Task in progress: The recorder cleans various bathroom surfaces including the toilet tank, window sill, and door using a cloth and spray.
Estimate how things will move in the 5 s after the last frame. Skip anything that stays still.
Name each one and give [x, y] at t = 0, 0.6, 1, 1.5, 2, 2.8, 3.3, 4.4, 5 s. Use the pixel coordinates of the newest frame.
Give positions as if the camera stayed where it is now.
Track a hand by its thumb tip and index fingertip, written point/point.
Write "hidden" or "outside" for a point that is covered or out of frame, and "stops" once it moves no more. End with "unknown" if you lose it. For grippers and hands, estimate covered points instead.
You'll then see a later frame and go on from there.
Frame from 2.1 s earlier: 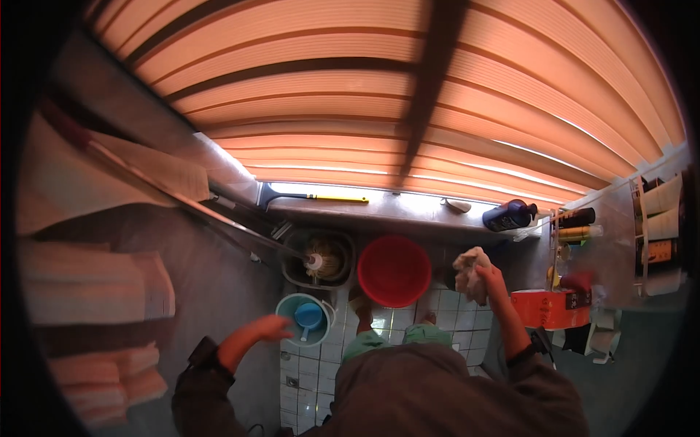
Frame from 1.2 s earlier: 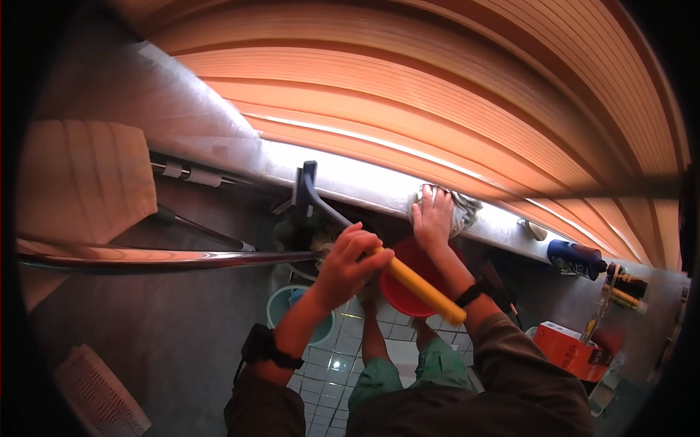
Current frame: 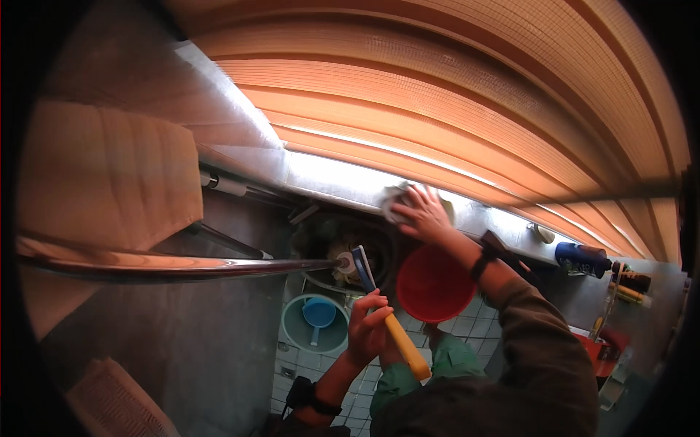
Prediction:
white cleaning cloth: [413, 204] [471, 221] [505, 230] [508, 230] [501, 221] [538, 241] [536, 240] [545, 239] [570, 254]
yellow-handled long brush: [384, 314] [455, 259] [437, 201] stops
small beige scrub brush: [542, 234] [542, 234] [542, 234] [542, 234] [542, 233] [500, 227] [505, 222] hidden hidden
dark blue pump bottle: [583, 259] [583, 259] [583, 259] [583, 259] [583, 259] [583, 259] [583, 259] [576, 246] [558, 239]
left hand: [390, 316]/[389, 308] [425, 267]/[445, 256] [418, 208]/[431, 200] [424, 214]/[428, 199] [537, 243]/[546, 231] [490, 235]/[508, 217] [493, 229]/[514, 217] [569, 261]/[583, 224] [548, 256]/[556, 220]
right hand: [399, 226]/[388, 204] [449, 232]/[452, 209] [485, 220]/[496, 209] [485, 232]/[496, 216] [490, 221]/[499, 205] [523, 227]/[535, 224] [522, 230]/[534, 223] [532, 232]/[538, 221] [572, 267]/[583, 264]

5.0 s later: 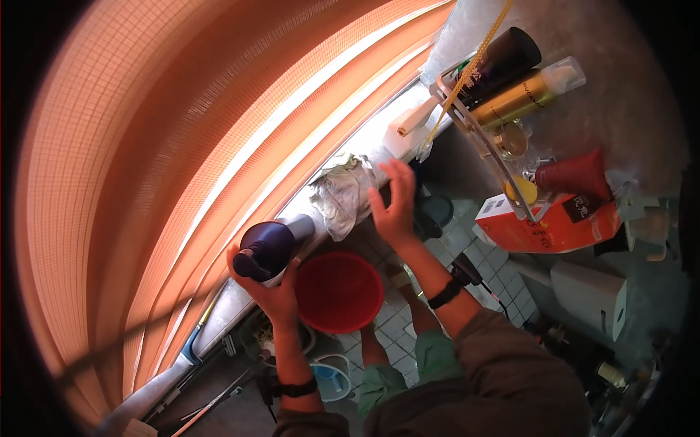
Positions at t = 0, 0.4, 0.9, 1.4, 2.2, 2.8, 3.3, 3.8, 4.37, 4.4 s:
white cleaning cloth: [343, 193] [343, 193] [354, 178] [405, 132] [390, 147] [368, 240] [426, 343] [462, 436] [501, 410] [505, 410]
white spray bottle: [409, 129] [409, 129] [438, 200] [486, 297] [476, 297] [488, 309] [530, 349] [541, 418] outside outside
left hand: [294, 261]/[237, 251] [369, 238]/[358, 214] [369, 174]/[345, 156] [424, 119]/[414, 97] [410, 165]/[420, 154] [354, 222]/[352, 214] [391, 308]/[423, 270] [474, 406]/[488, 381] [515, 391]/[515, 380] [517, 393]/[518, 382]
right hand: [375, 189]/[385, 165] [413, 138]/[433, 111] [431, 216]/[440, 195] [484, 310]/[488, 292] [476, 307]/[479, 289] [479, 316]/[486, 296] [522, 344]/[534, 328] [543, 411]/[549, 401] [539, 428]/[541, 425] [538, 430]/[539, 427]

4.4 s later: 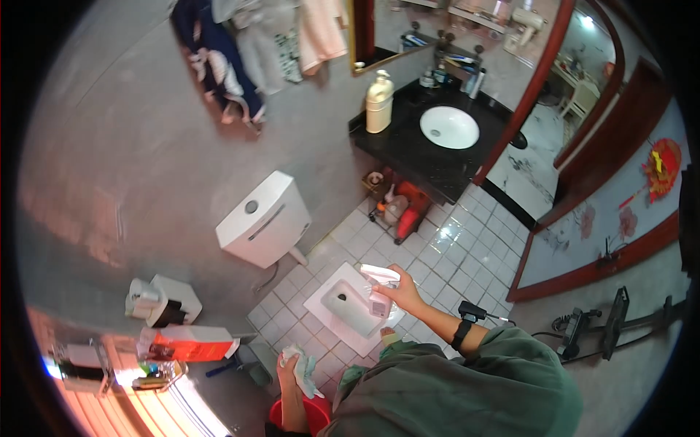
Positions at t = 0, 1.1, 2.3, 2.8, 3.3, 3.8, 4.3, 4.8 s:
white cleaning cloth: [300, 369] [399, 312] [473, 331] [469, 323] [461, 311] stops
white spray bottle: [380, 290] [474, 264] [407, 288] [405, 290] [407, 290] [411, 299] [409, 295] [427, 292]
left hand: [293, 354]/[292, 347] [397, 303]/[390, 295] [468, 329]/[460, 334] [464, 321]/[457, 325] [458, 310]/[451, 314] stops
right hand: [374, 290]/[382, 279] [466, 259]/[463, 253] [407, 291]/[404, 287] [405, 293]/[402, 288] [409, 293]/[406, 288] [414, 300]/[412, 296] stops

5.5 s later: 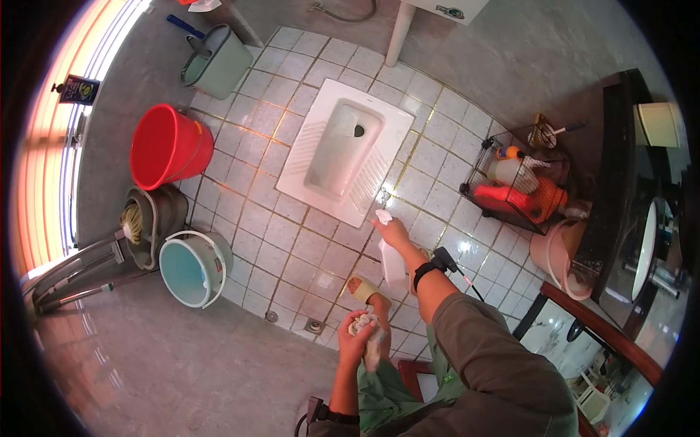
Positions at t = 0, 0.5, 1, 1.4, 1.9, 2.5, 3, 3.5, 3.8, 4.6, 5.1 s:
white cleaning cloth: [369, 333] [345, 340] [325, 348] [326, 348] [334, 344] [341, 345] [344, 349] [351, 349] [359, 351] [358, 354] [380, 354]
white spray bottle: [390, 253] [345, 251] [327, 261] [337, 248] [355, 228] [349, 211] [353, 219] [367, 225] [374, 231] [390, 244] [405, 250]
left hand: [374, 323]/[367, 313] [351, 328]/[343, 318] [330, 336]/[322, 327] [331, 334]/[323, 324] [338, 333]/[330, 323] [346, 335]/[339, 324] [349, 337]/[340, 328] [358, 338]/[349, 328] [366, 339]/[357, 329] [367, 341]/[358, 330] [389, 344]/[380, 334]
right hand: [369, 221]/[379, 223] [316, 223]/[331, 219] [300, 231]/[316, 227] [312, 213]/[328, 210] [332, 194]/[345, 195] [336, 219]/[354, 213] [345, 231]/[359, 219] [359, 235]/[371, 223] [371, 242]/[379, 229] [392, 256]/[397, 242] [404, 262]/[411, 249]

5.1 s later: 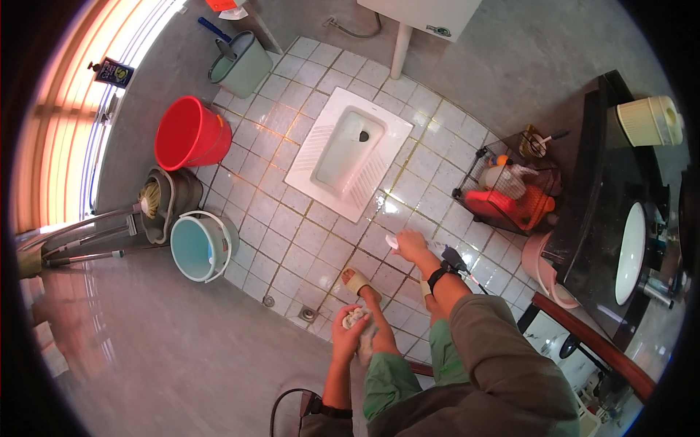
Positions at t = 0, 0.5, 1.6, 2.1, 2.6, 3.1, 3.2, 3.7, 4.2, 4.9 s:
white cleaning cloth: [359, 327] [405, 336] [411, 338] [396, 342] [382, 342] [378, 343] [378, 344] [380, 346] [390, 344] [368, 348]
white spray bottle: [394, 243] [404, 234] [403, 219] [406, 242] [408, 249] [385, 244] [381, 241] [402, 248] [407, 264] [415, 258]
left hand: [368, 317]/[361, 308] [412, 324]/[404, 315] [417, 326]/[409, 318] [402, 330]/[393, 321] [387, 331]/[379, 322] unknown
right hand: [392, 253]/[400, 242] [400, 245]/[411, 237] [392, 226]/[407, 220] [387, 216]/[402, 216] [393, 216]/[406, 217] [360, 230]/[373, 222] [356, 225]/[371, 218] [384, 217]/[399, 214] [380, 244]/[395, 238] [396, 225]/[410, 222]

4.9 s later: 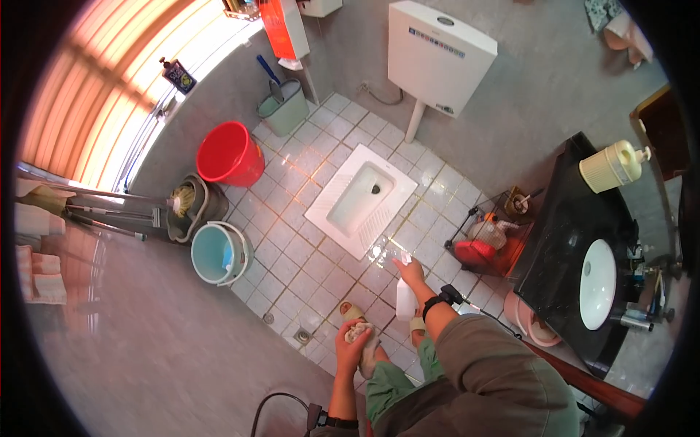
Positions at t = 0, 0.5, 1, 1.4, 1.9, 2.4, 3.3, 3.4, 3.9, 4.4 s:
white cleaning cloth: [362, 342] [303, 327] [247, 322] [224, 329] [204, 314] [233, 324] [283, 279] [284, 281] [376, 299] [427, 304]
white spray bottle: [406, 288] [408, 243] [364, 171] [292, 103] [220, 49] [230, 48] hidden hidden hidden hidden
left hand: [369, 330]/[362, 322] [310, 316]/[305, 304] [239, 293]/[235, 285] [209, 304]/[206, 304] [184, 286]/[182, 288] [198, 290]/[199, 299] [245, 285]/[249, 296] [247, 288]/[251, 299] [381, 339]/[386, 326] [469, 318]/[464, 320]
right hand: [393, 259]/[405, 259] [403, 223]/[416, 224] [352, 174]/[368, 171] [283, 107]/[296, 99] [218, 46]/[225, 38] [228, 48]/[229, 39] [231, 129]/[231, 131] [229, 140]/[229, 142] [200, 294]/[201, 290] [351, 387]/[351, 385]

